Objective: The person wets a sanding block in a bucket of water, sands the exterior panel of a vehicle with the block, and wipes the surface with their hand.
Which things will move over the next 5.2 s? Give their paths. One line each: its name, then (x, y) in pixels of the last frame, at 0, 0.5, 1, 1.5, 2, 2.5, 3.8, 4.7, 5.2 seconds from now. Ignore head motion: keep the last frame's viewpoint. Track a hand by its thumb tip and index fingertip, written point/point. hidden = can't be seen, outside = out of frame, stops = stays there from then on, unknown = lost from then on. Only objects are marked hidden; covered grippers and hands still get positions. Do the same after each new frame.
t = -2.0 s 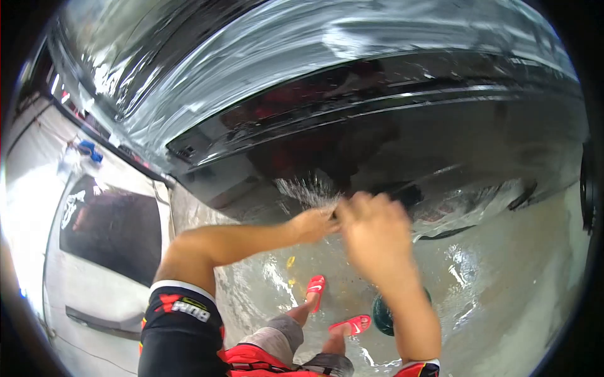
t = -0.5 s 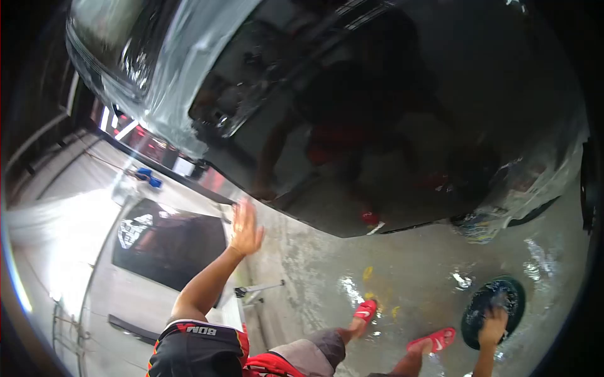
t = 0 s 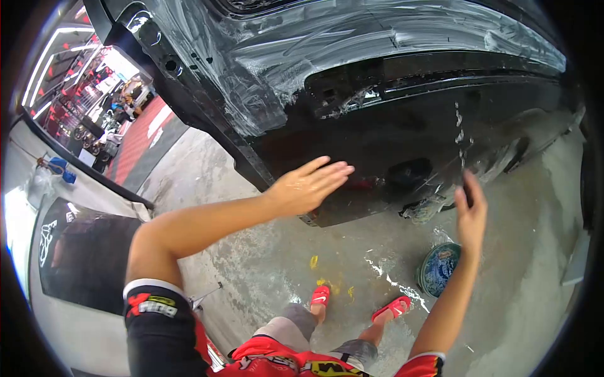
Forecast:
black sanding block: (468, 193) (350, 300) (371, 206) (305, 164) (374, 144) (400, 132) (280, 171) (284, 186) (380, 147)
left hand: (319, 190)/(342, 172) (431, 157)/(450, 139) (236, 213)/(243, 191) (171, 265)/(173, 264) (182, 229)/(185, 234) (193, 232)/(195, 236) (202, 201)/(204, 205) (202, 191)/(204, 194) (191, 204)/(193, 207)
right hand: (458, 186)/(464, 170) (346, 295)/(345, 294) (364, 201)/(381, 191) (300, 158)/(315, 156) (373, 132)/(383, 129) (395, 123)/(403, 120) (269, 171)/(280, 166) (276, 189)/(282, 184) (373, 158)/(387, 151)

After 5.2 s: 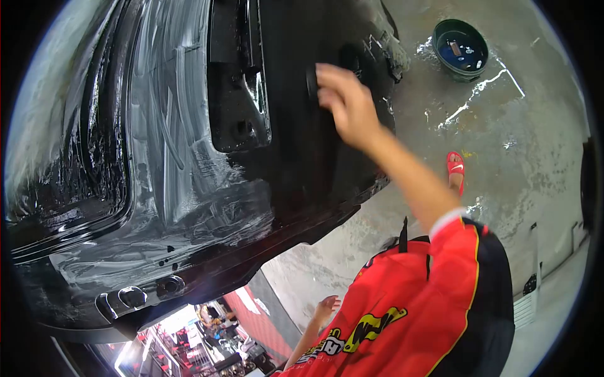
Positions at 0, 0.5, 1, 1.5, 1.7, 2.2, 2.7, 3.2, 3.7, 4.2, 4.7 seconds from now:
black sanding block: (314, 84) (323, 83) (343, 157) (334, 170) (307, 32) (293, 105) (292, 96) (292, 179) (282, 136) (280, 42) (312, 132)
left hand: (333, 296)/(337, 294) (339, 293)/(343, 291) (322, 285)/(327, 285) (327, 285)/(331, 285) (330, 286)/(335, 285) (331, 282)/(336, 281) (341, 291)/(346, 291) (332, 286)/(337, 286) (338, 277)/(343, 278) (353, 275)/(360, 276) (358, 283)/(364, 283)
right hand: (326, 94)/(320, 76) (331, 97)/(328, 77) (346, 166)/(348, 148) (337, 183)/(339, 165) (310, 40)/(311, 26) (302, 122)/(297, 101) (295, 109)/(295, 88) (299, 192)/(294, 174) (290, 149)/(283, 125) (291, 53)/(283, 31) (316, 140)/(310, 124)

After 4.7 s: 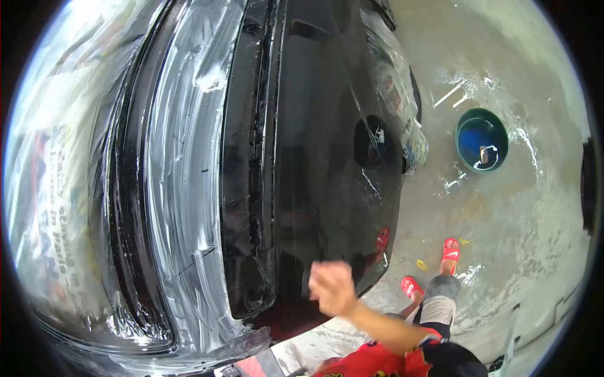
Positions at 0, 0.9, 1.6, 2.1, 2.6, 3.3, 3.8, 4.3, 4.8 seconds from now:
black sanding block: (311, 283) (350, 205) (348, 299) (342, 293) (340, 312) (357, 249) (364, 243) (369, 265) (364, 282)
left hand: (336, 353)/(342, 353) (333, 344)/(338, 345) (333, 351)/(337, 351) (330, 341)/(333, 343) (331, 335)/(335, 336) (338, 346)/(341, 347) (362, 337)/(367, 337) (400, 304)/(399, 298) (390, 280)/(391, 281)
right hand: (313, 286)/(310, 279) (354, 216)/(355, 202) (344, 303)/(347, 293) (344, 298)/(346, 291) (340, 317)/(342, 310) (359, 255)/(363, 246) (363, 247)/(367, 239) (366, 266)/(370, 255) (362, 278)/(365, 276)

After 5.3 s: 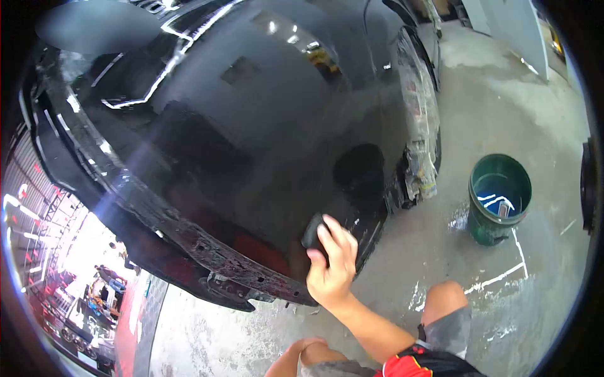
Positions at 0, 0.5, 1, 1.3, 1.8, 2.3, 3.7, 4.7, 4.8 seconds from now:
black sanding block: (316, 235) (319, 258) (329, 252) (391, 160) (394, 170) (360, 234) (243, 214) (208, 188) (240, 215)
left hand: (319, 346)/(321, 349) (324, 342)/(325, 346) (332, 335)/(333, 339) (325, 340)/(326, 344) (327, 339)/(328, 344) (335, 342)/(333, 347) (337, 328)/(335, 330) (332, 318)/(328, 319) (330, 318)/(327, 319)
right hand: (314, 244)/(318, 224) (319, 253)/(322, 238) (323, 263)/(335, 248) (386, 163)/(391, 155) (390, 169)/(398, 163) (351, 243)/(361, 232) (248, 221)/(228, 205) (213, 195)/(192, 173) (241, 217)/(224, 198)

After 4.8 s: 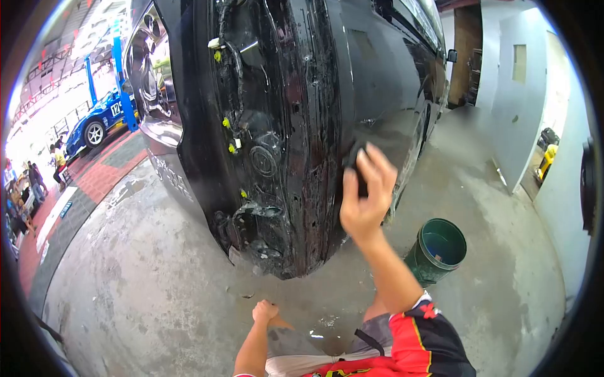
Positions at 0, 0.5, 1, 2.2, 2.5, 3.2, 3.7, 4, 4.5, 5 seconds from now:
black sanding block: (358, 167) (363, 64) (355, 26) (351, 197) (353, 200) (343, 234) (332, 265) (367, 260) (440, 230) (426, 256)
left hand: (276, 302)/(269, 303) (273, 303)/(264, 304) (270, 305)/(262, 305) (261, 311)/(260, 312) (261, 308)/(258, 309) (258, 307)/(254, 310) (257, 304)/(255, 307) (260, 283)/(262, 284) (351, 301)/(354, 297) (359, 288)/(354, 280)
right hand: (349, 169)/(360, 151) (349, 60)/(356, 42) (336, 20)/(346, 10) (341, 194)/(352, 180) (344, 195)/(356, 181) (335, 237)/(346, 227) (324, 265)/(333, 256) (361, 264)/(368, 257) (436, 227)/(439, 227) (427, 259)/(422, 255)

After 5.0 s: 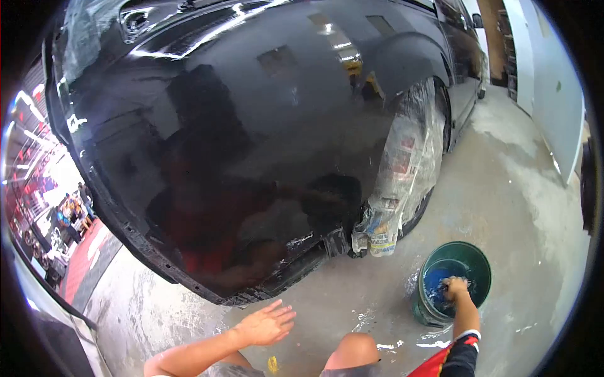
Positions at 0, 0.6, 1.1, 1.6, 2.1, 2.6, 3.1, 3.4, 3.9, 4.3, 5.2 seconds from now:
black sanding block: (445, 286) (448, 175) (435, 294) (283, 93) (448, 270) (436, 244) (378, 174) (446, 266) (439, 276) (364, 175) (412, 247)
left hand: (286, 332)/(287, 322) (269, 241)/(289, 218) (326, 148)/(338, 109) (291, 232)/(306, 207) (222, 131)/(237, 87) (271, 309)/(266, 300) (204, 246)/(221, 223) (131, 126)/(131, 78) (265, 322)/(269, 305) (277, 265)/(289, 247) (317, 263)/(332, 242)
right hand: (446, 290)/(441, 283) (446, 182)/(440, 162) (434, 298)/(427, 289) (301, 105)/(277, 80) (444, 274)/(449, 262) (441, 247)/(433, 245) (377, 182)/(366, 159) (443, 273)/(449, 259) (440, 281)/(434, 271) (361, 168)/(355, 148) (419, 254)/(408, 246)

